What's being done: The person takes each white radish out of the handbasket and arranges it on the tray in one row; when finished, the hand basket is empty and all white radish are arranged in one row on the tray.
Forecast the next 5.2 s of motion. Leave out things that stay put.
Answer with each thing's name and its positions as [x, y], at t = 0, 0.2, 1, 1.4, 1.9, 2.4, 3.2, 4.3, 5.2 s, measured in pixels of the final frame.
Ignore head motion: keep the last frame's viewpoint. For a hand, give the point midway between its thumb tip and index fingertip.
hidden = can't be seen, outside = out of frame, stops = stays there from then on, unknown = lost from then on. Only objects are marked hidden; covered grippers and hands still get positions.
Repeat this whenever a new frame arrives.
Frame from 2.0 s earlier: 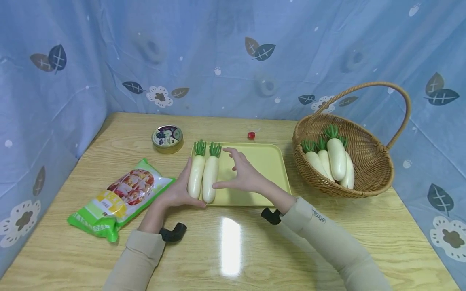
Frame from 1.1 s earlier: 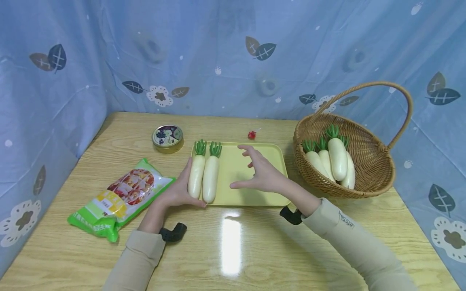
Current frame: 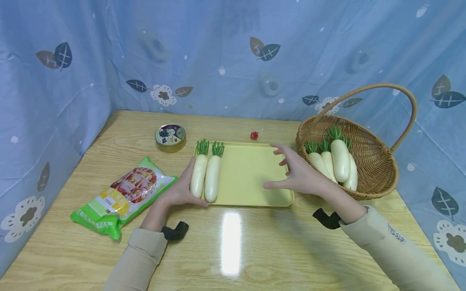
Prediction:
right hand: [269, 164] [277, 160] [309, 149] [322, 144] [338, 134] [340, 128] [339, 131] [336, 146] [336, 149]

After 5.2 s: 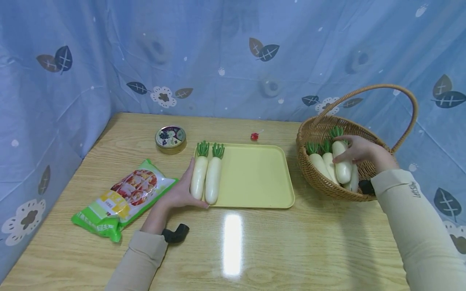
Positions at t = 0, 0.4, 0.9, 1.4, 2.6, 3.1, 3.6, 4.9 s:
white radish with green top: [341, 158] [343, 154] [343, 151] [344, 151] [336, 174] [320, 178] [299, 179] [257, 177]
right hand: [336, 149] [339, 145] [339, 140] [340, 138] [332, 159] [315, 162] [293, 164] [252, 167]

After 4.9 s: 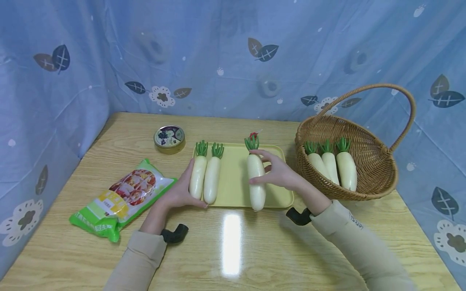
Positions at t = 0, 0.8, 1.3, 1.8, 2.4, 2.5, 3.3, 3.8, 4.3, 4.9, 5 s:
white radish with green top: [256, 177] [241, 179] [236, 178] [231, 176] [228, 176] [228, 176] [228, 176] [229, 176] stops
right hand: [251, 166] [236, 169] [231, 168] [225, 168] [221, 167] [221, 167] [220, 167] [219, 168] [224, 167] [229, 164] [230, 164]

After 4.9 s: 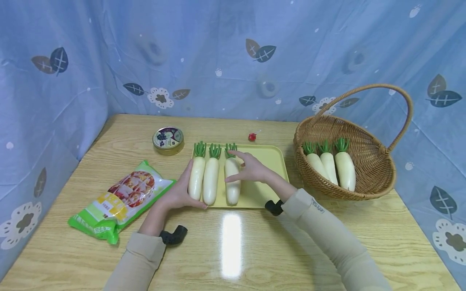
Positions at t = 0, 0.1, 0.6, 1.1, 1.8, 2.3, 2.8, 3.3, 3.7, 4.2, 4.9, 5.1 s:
right hand: [228, 165] [229, 165] [235, 165] [245, 167] [259, 165] [274, 164] [289, 159] [311, 153] [327, 148] [337, 142] [338, 136] [340, 136]

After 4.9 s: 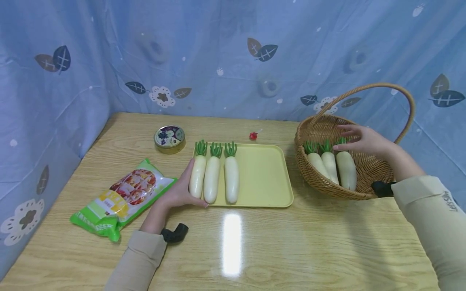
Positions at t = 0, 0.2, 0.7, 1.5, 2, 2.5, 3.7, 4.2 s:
white radish with green top: [347, 167] [347, 167] [347, 167] [347, 167] [347, 167] [340, 167] [344, 149] [341, 150]
right hand: [339, 136] [341, 135] [345, 141] [340, 153] [340, 158] [340, 159] [344, 135] [342, 133]

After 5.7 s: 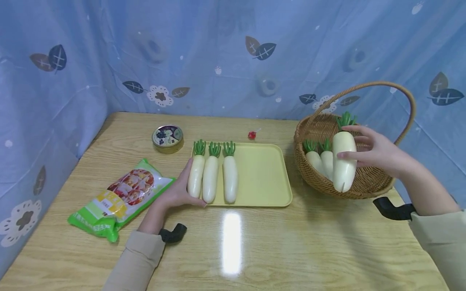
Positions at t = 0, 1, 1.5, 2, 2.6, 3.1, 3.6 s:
white radish with green top: [344, 157] [322, 172] [303, 174] [287, 176] [274, 176] [264, 176] [255, 175]
right hand: [345, 141] [320, 155] [300, 158] [283, 161] [269, 164] [259, 165] [252, 164]

